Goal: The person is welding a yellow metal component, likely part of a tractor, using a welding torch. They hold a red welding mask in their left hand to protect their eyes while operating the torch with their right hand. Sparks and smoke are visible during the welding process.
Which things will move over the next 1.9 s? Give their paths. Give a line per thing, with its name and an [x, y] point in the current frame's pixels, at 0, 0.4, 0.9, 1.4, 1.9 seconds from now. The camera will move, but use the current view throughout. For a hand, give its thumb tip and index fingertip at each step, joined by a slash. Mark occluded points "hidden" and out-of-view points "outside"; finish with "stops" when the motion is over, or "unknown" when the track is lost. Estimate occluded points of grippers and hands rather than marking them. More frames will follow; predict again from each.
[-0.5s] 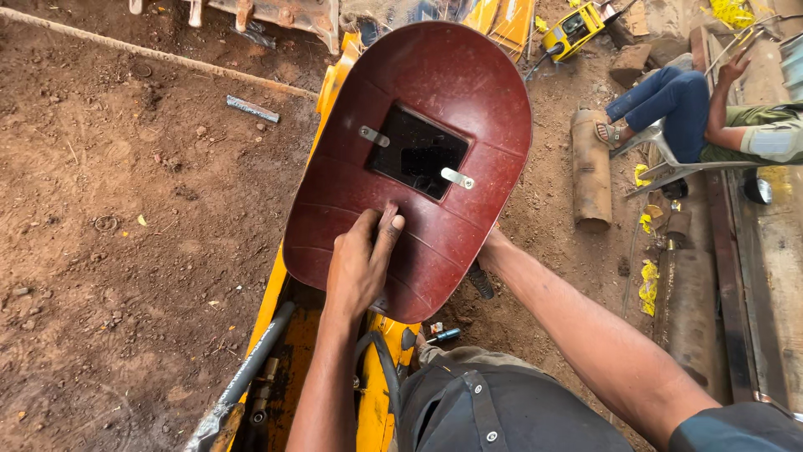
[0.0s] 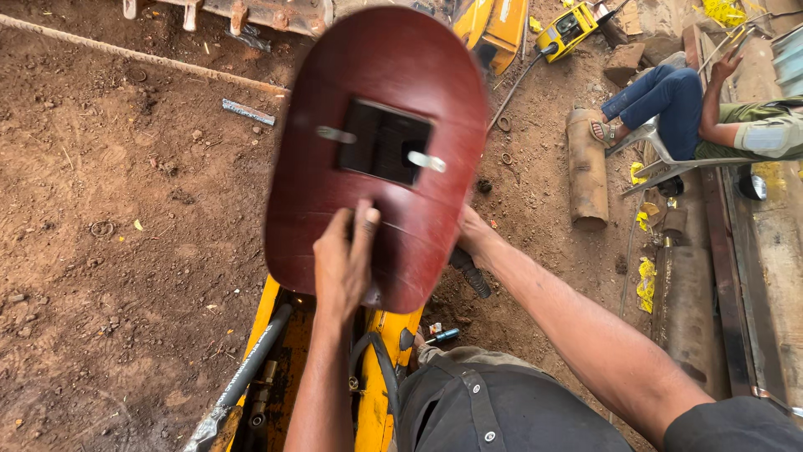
red welding mask: [378, 158] [273, 150] [352, 150] [379, 166] [353, 127]
blue-handled welding torch: [457, 252] [438, 218] [446, 233] [457, 249] [438, 204]
left hand: [369, 207]/[365, 226] [303, 195]/[316, 222] [355, 199]/[348, 222] [380, 202]/[370, 220] [383, 159]/[377, 160]
right hand: [440, 205]/[429, 209] [438, 205]/[436, 200] [435, 199]/[429, 195] [425, 201]/[415, 199] [424, 177]/[414, 172]

